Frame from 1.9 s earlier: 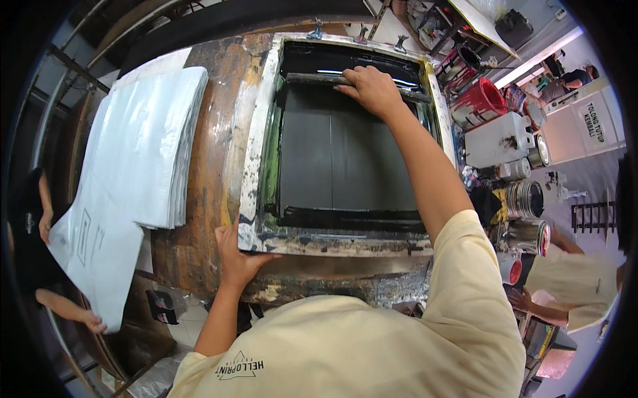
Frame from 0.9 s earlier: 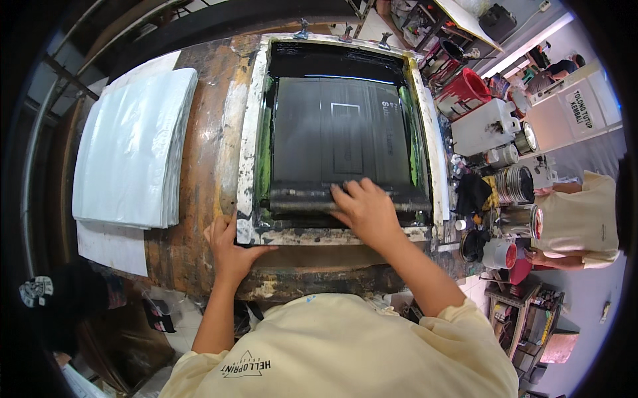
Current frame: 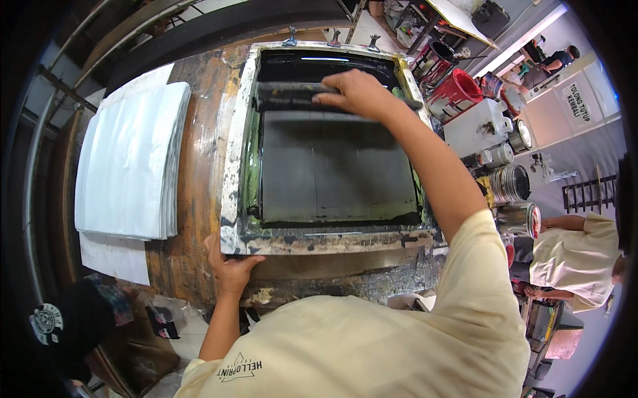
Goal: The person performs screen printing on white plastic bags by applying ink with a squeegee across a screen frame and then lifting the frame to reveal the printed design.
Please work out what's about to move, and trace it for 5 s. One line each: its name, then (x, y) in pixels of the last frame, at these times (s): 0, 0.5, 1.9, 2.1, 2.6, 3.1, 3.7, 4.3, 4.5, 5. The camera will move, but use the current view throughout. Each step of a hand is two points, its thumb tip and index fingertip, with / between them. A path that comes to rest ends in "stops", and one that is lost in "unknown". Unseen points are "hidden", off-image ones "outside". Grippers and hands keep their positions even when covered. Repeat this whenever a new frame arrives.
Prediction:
black ink-stained squeegee: (339, 99) (352, 210) (404, 29) (396, 20) (354, 27) (400, 70) (354, 150) (334, 97) (341, 163) (344, 228)
wooden screen printing frame: (334, 147) (330, 153) (358, 79) (345, 72) (299, 80) (346, 113) (335, 144) stops
white plastic bag: hidden (307, 250) (351, 167) (304, 171) (158, 182) (92, 240) stops
left hand: (265, 259)/(228, 229) (249, 230)/(213, 198) (276, 184)/(262, 154) (197, 197)/(183, 171) (81, 205)/(80, 194) (145, 184)/(122, 142) (265, 250)/(231, 222) (269, 259)/(232, 225) (269, 256)/(230, 216) (270, 252)/(234, 215)
right hand: (315, 101)/(328, 92) (340, 221)/(353, 205) (359, 15)/(384, 8) (368, 13)/(392, 9) (382, 26)/(414, 18) (355, 60)/outside (345, 158)/(335, 141) (313, 107)/(320, 95) (320, 178)/(323, 158) (330, 242)/(329, 220)

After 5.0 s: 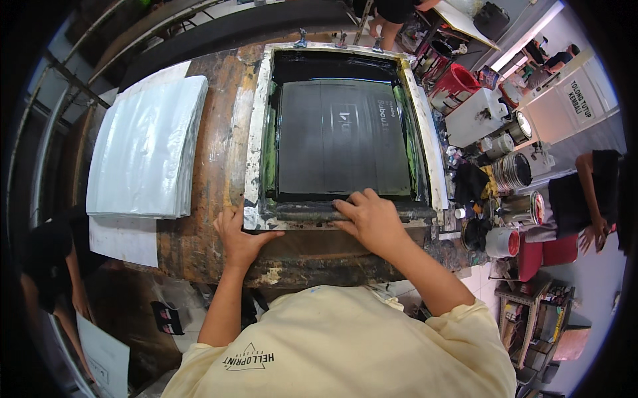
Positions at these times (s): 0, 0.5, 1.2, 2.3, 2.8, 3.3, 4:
black ink-stained squeegee: (353, 210) (343, 130) (350, 113) (389, 10) outside (391, 15) (379, 23)
wooden screen printing frame: (343, 134) (340, 138) (340, 133) (354, 47) (357, 37) (345, 51) (334, 62)
white plastic bag: hidden hidden hidden (351, 139) (354, 109) (198, 161) (143, 173)
left hand: (281, 235)/(247, 199) (278, 247)/(245, 214) (276, 236)/(237, 207) (314, 227)/(273, 197) (264, 156)/(249, 132) (106, 175)/(102, 165) (77, 194)/(68, 195)
right hand: (339, 223)/(338, 201) (327, 141)/(327, 123) (323, 116)/(338, 109) outside/(395, 20) outside (363, 10)/(387, 9) (362, 21)/(386, 7)

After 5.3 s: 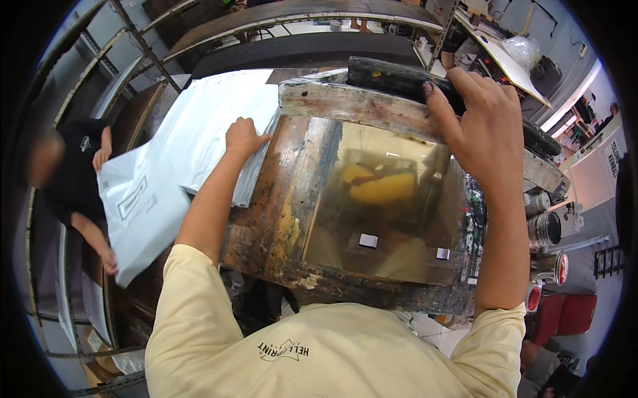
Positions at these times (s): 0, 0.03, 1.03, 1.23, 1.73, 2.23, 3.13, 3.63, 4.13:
black ink-stained squeegee: (459, 96) (458, 92) (460, 94) (462, 93) (464, 98) (463, 93) (467, 84) (462, 75) (457, 75)
wooden screen printing frame: (424, 119) (423, 116) (430, 117) (431, 117) (447, 126) (441, 120) (443, 104) (440, 100) (437, 100)
white plastic bag: (217, 127) (217, 125) (205, 127) (200, 125) (197, 124) (202, 124) (346, 156) (391, 169) (397, 175)
left hand: (269, 138)/(248, 130) (269, 138)/(249, 129) (255, 124)/(257, 113) (240, 117)/(248, 108) (222, 120)/(231, 107) (233, 118)/(245, 101) (423, 152)/(425, 148) (474, 172)/(476, 165) (488, 192)/(486, 174)
right hand: (430, 88)/(457, 92) (429, 88)/(457, 93) (428, 88)/(453, 91) (427, 86)/(453, 90) (420, 84)/(445, 81) (421, 78)/(446, 73) (431, 62)/(458, 82) (432, 60)/(457, 77) (432, 56)/(458, 82)

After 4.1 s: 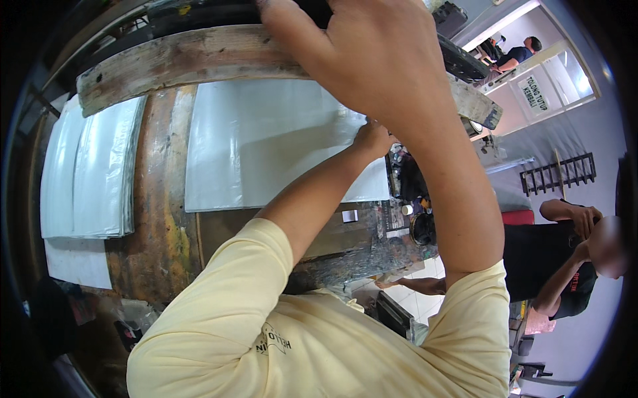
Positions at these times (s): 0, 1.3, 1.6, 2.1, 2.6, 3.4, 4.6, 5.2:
black ink-stained squeegee: (319, 12) (449, 63) (338, 21) (359, 42) (323, 32) (318, 31) (246, 8) (235, 2)
wooden screen printing frame: (289, 53) (304, 60) (307, 60) (365, 86) (348, 81) (348, 80) (349, 67) (348, 66)
white plastic bag: (281, 144) (286, 150) (287, 148) (323, 155) (373, 154) (361, 155) (286, 171) (281, 169)
left hand: (389, 140)/(383, 122) (206, 166)/(202, 143) (212, 130)/(194, 111) (282, 74)/(267, 65) (369, 4)/outside (338, 8)/(282, 6) (312, 79)/(301, 71) (336, 149)/(329, 133)
right hand: outside/(324, 22) outside/(321, 32) outside/(318, 24) (230, 42)/(265, 43) (218, 38)/(233, 24) (219, 45)/(225, 30) outside/(324, 36) (263, 5)/(334, 53)

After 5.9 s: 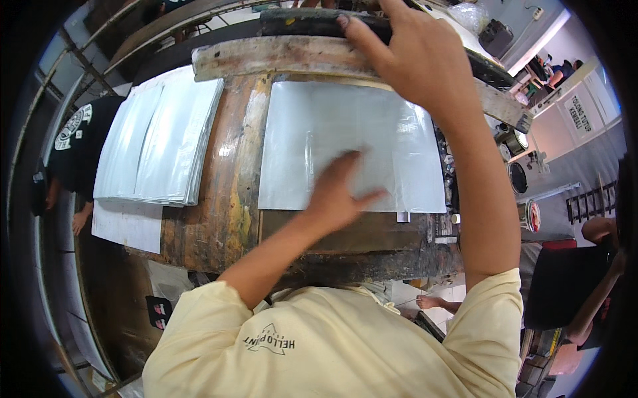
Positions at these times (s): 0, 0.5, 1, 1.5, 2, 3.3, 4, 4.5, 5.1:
black ink-stained squeegee: (391, 35) (363, 186) (359, 90) (351, 88) (355, 197) (346, 90) (364, 184) (387, 58) (397, 22)
wooden screen printing frame: (364, 62) (349, 135) (346, 137) (340, 138) (346, 138) (342, 144) (349, 133) (360, 87) (374, 50)
left hand: (372, 191)/(357, 158) (283, 216)/(252, 181) (284, 231)/(250, 193) (285, 238)/(249, 196) (283, 226)/(251, 188) (279, 244)/(249, 206) (273, 201)/(244, 175) (310, 225)/(276, 188) (324, 172)/(299, 148)
right hand: (352, 21)/(385, 34) (344, 192)/(351, 171) (343, 94)/(345, 82) (332, 93)/(341, 87) (336, 205)/(348, 192) (326, 95)/(337, 88) (343, 188)/(358, 175) (353, 49)/(375, 37) (359, 4)/(387, 24)

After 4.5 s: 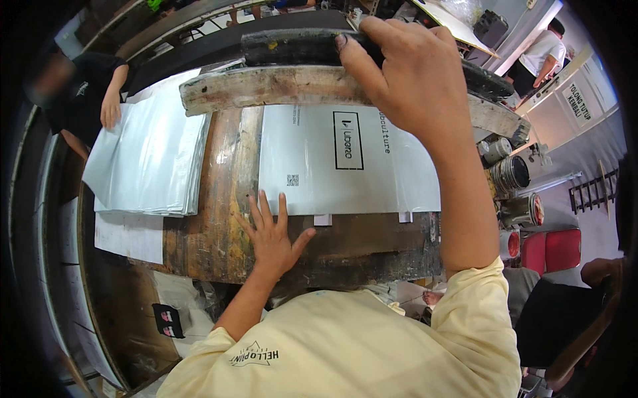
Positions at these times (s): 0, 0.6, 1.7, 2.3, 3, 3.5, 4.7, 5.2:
black ink-stained squeegee: (381, 56) (388, 17) (376, 31) (369, 127) (344, 85) (359, 197) (342, 90) (362, 181)
wooden screen printing frame: (354, 88) (366, 48) (339, 69) (341, 107) (341, 143) (344, 138) (341, 145) (346, 137)
white plastic bag: (347, 149) (358, 148) (183, 162) (140, 110) (140, 110) (140, 110) (140, 110) hidden
left hand: (311, 229)/(275, 193) (322, 176)/(296, 152) (106, 188)/(103, 181) (255, 182)/(232, 139) (281, 246)/(245, 210) (281, 232)/(250, 202) (274, 248)/(251, 219) (276, 226)/(251, 202)
right hand: (344, 48)/(367, 35) (347, 0)/(378, 20) (346, 29)/(376, 22) (368, 136)/(365, 108) (328, 89)/(332, 80) (339, 204)/(347, 189) (324, 95)/(334, 88) (340, 186)/(353, 174)

